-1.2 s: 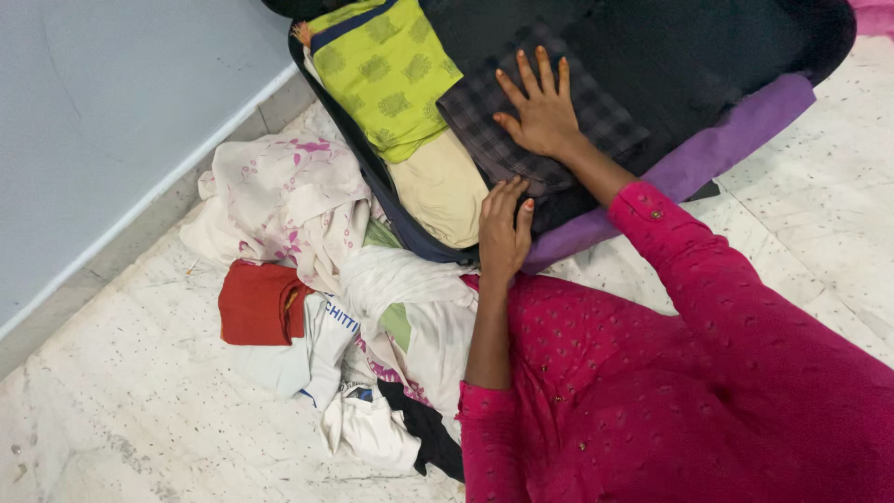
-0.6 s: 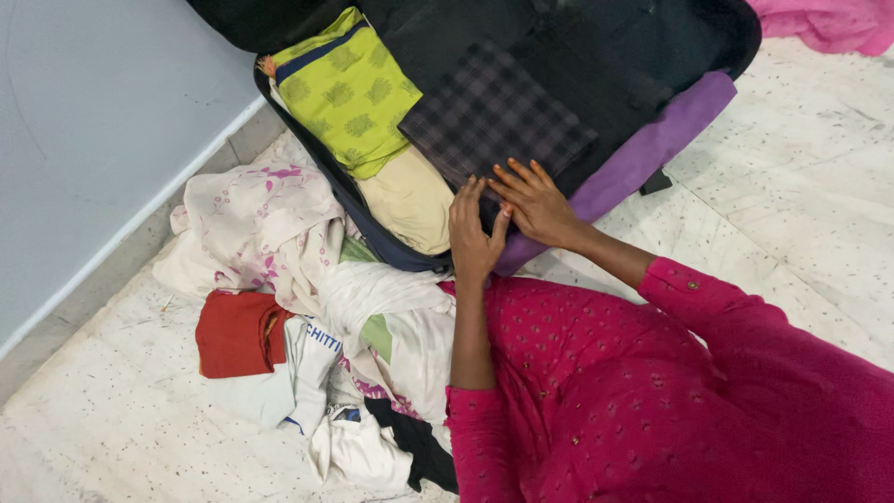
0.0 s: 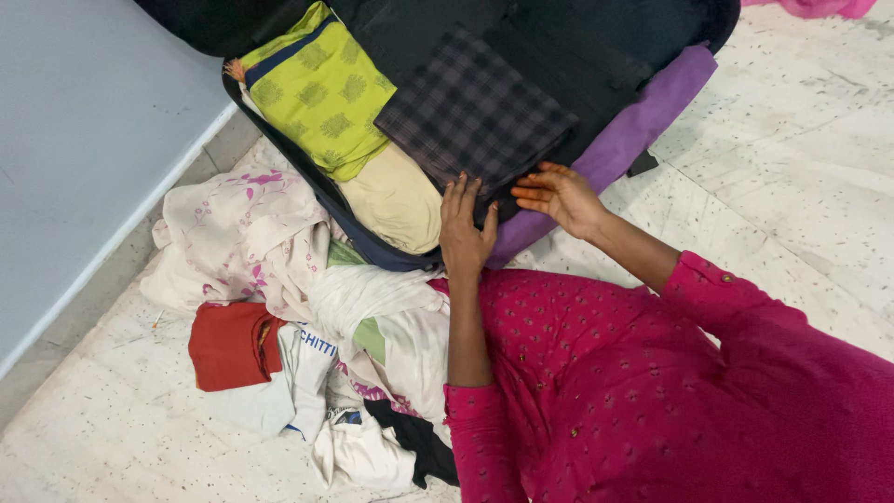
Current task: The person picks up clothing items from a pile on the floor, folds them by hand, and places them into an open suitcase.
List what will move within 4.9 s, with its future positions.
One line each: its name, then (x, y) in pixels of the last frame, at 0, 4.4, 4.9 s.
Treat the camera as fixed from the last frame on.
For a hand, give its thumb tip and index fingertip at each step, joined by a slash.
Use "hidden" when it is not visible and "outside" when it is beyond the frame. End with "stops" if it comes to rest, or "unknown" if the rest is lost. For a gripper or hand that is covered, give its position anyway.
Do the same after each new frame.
left hand: (492, 205)/(476, 181) (485, 181)/(483, 177) (482, 175)/(480, 172)

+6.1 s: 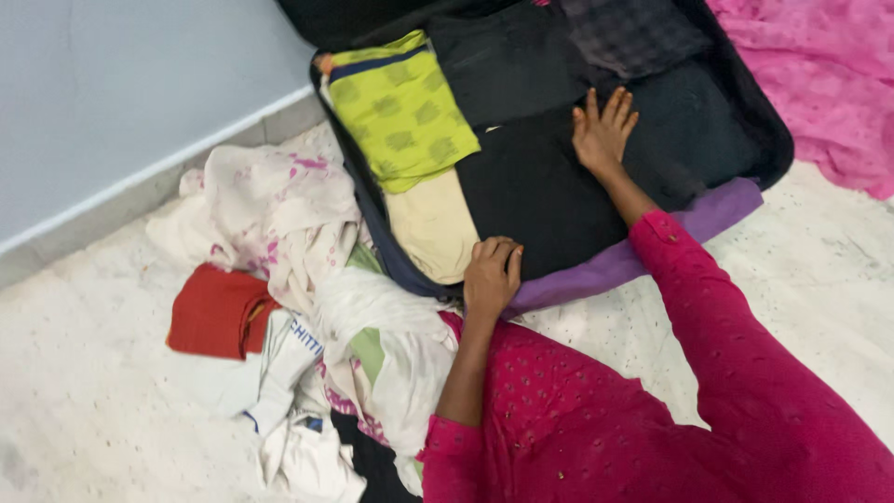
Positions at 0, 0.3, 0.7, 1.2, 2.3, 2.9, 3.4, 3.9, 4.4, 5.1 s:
red blouse with gold-patterned sleeves: (221, 313) (221, 313) (221, 313) (221, 313) (221, 313) (232, 313) (226, 313) (230, 306) (237, 299) (476, 79)
left hand: (518, 250)/(516, 248) (512, 250)/(511, 248) (488, 239)/(486, 232) (371, 242)/(367, 236) (284, 280)/(286, 275) (289, 275)/(295, 270) (272, 282)/(277, 275) (251, 308)/(251, 305) (251, 294)/(251, 293) (454, 198)/(435, 163)
right hand: (575, 113)/(594, 89) (517, 172)/(531, 137) (454, 199)/(475, 165) (425, 196)/(463, 183) (435, 159)/(453, 162) (436, 156)/(449, 159) (437, 158)/(449, 162) (435, 156)/(447, 160) (437, 150)/(445, 158) (503, 83)/(471, 86)

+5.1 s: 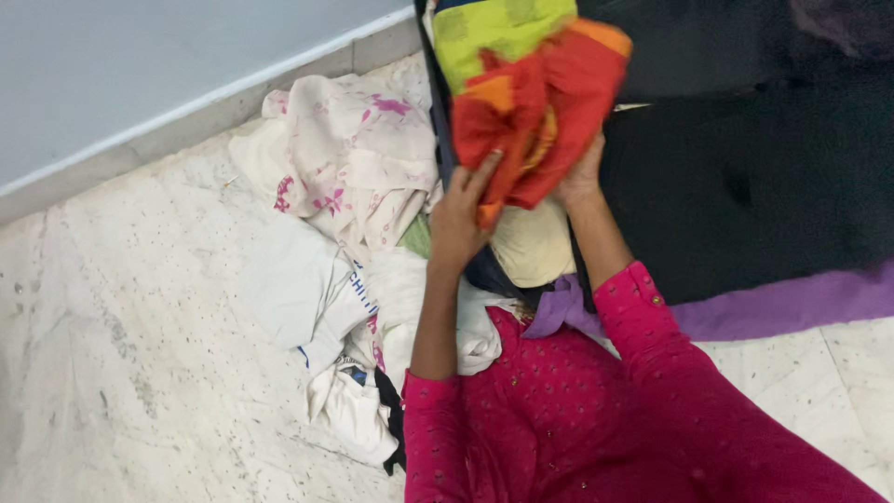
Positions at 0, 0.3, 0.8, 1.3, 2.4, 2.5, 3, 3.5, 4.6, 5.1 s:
red blouse with gold-patterned sleeves: (538, 115) (602, 118) (568, 137) (532, 153) (532, 153) (525, 155) (594, 148) (874, 204) (725, 220) (759, 235)
left hand: (492, 209)/(479, 168) (535, 192)/(507, 150) (510, 188)/(487, 162) (426, 181)/(417, 156) (473, 184)/(472, 165) (482, 185)/(477, 163) (579, 230)/(585, 181) (571, 225)/(589, 215) (540, 228)/(549, 227) (545, 246)/(556, 237)
right hand: (578, 96)/(540, 90) (574, 98)/(530, 93) (550, 101)/(507, 99) (601, 108)/(595, 90) (500, 166)/(509, 132) (549, 130)/(547, 109) (892, 111)/(886, 57) outside outside outside

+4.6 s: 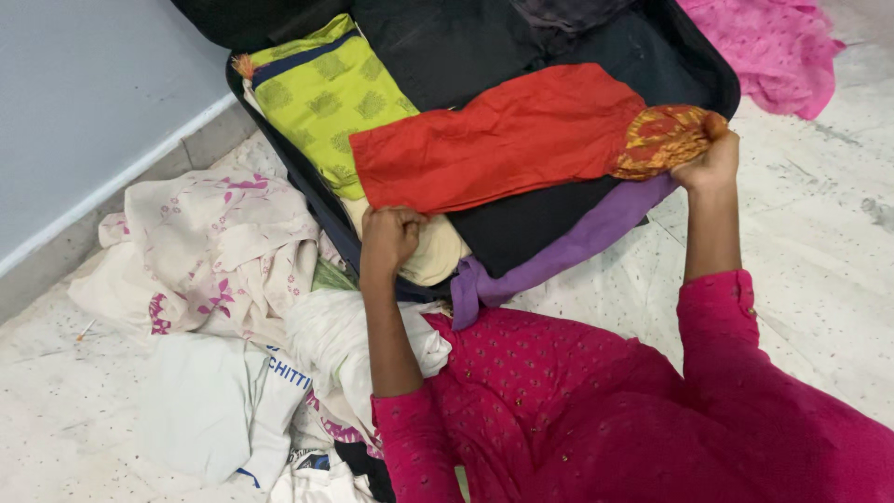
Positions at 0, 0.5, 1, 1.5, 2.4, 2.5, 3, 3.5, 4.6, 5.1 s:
red blouse with gold-patterned sleeves: (531, 137) (548, 138) (604, 134) (552, 152) (501, 128) (488, 126) (463, 132) (464, 140) hidden hidden
left hand: (412, 222)/(420, 218) (423, 234)/(428, 222) (383, 210)/(385, 203) (345, 192)/(346, 188) (388, 218)/(379, 207) (388, 215)/(377, 204) (386, 216)/(373, 203) (373, 207)/(367, 199) (568, 466)/(631, 394) (554, 454)/(622, 375)
right hand: (708, 110)/(686, 99) (690, 95)/(698, 79) (804, 79)/(794, 60) (766, 36)/(751, 20) (632, 92)/(654, 69) (613, 89)/(620, 74) (507, 177)/(504, 137) (514, 83)/(515, 43) unknown

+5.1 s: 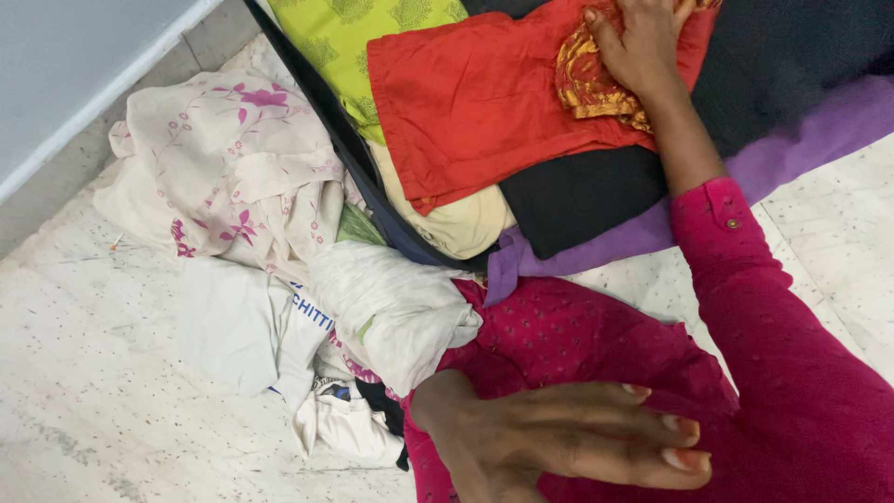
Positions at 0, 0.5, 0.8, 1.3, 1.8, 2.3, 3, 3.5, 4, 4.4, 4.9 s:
red blouse with gold-patterned sleeves: hidden (532, 90) (529, 89) (529, 91) (530, 93) (536, 97) (521, 116) (510, 123) (620, 118) (583, 152) (555, 156)
left hand: outside/(668, 487) outside/(676, 465) outside/(681, 488) outside outside (502, 187)/(494, 164) (467, 191)/(460, 166) (459, 192)/(455, 169) (448, 189)/(444, 165) (466, 182)/(471, 158) (495, 199)/(485, 159)

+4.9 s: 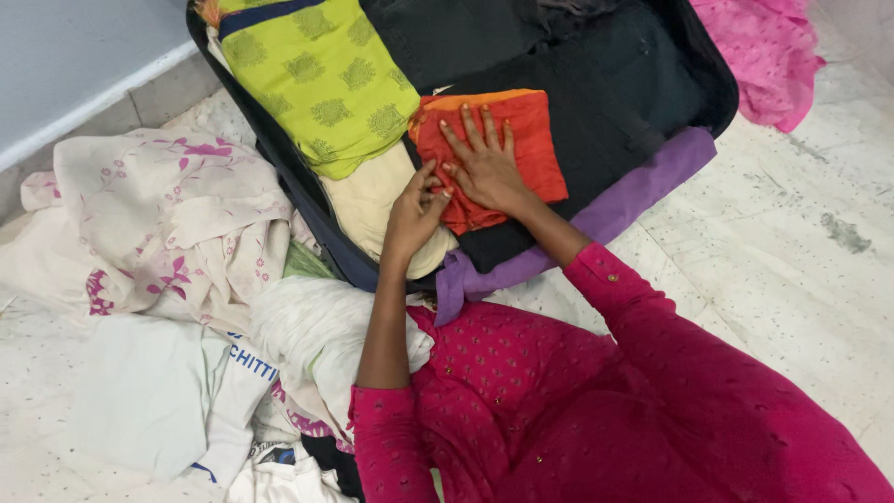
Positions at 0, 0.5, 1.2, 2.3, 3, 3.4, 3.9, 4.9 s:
red blouse with gold-patterned sleeves: (489, 156) (491, 152) (559, 53) (658, 74) (642, 85) (643, 73) (648, 77) (637, 80)
left hand: (444, 194)/(432, 164) (434, 186)/(428, 164) (434, 181)/(431, 165) (435, 181)/(432, 168) (433, 181)/(429, 170) (430, 185)/(427, 172) (432, 188)/(430, 174) (429, 198)/(425, 185)
right hand: (449, 167)/(444, 122) (536, 129)/(548, 110) (611, 42)/(601, 24) (647, 50)/(692, 30) (618, 85)/(644, 41) (622, 74)/(641, 33) (589, 53)/(634, 17) (597, 113)/(632, 65)

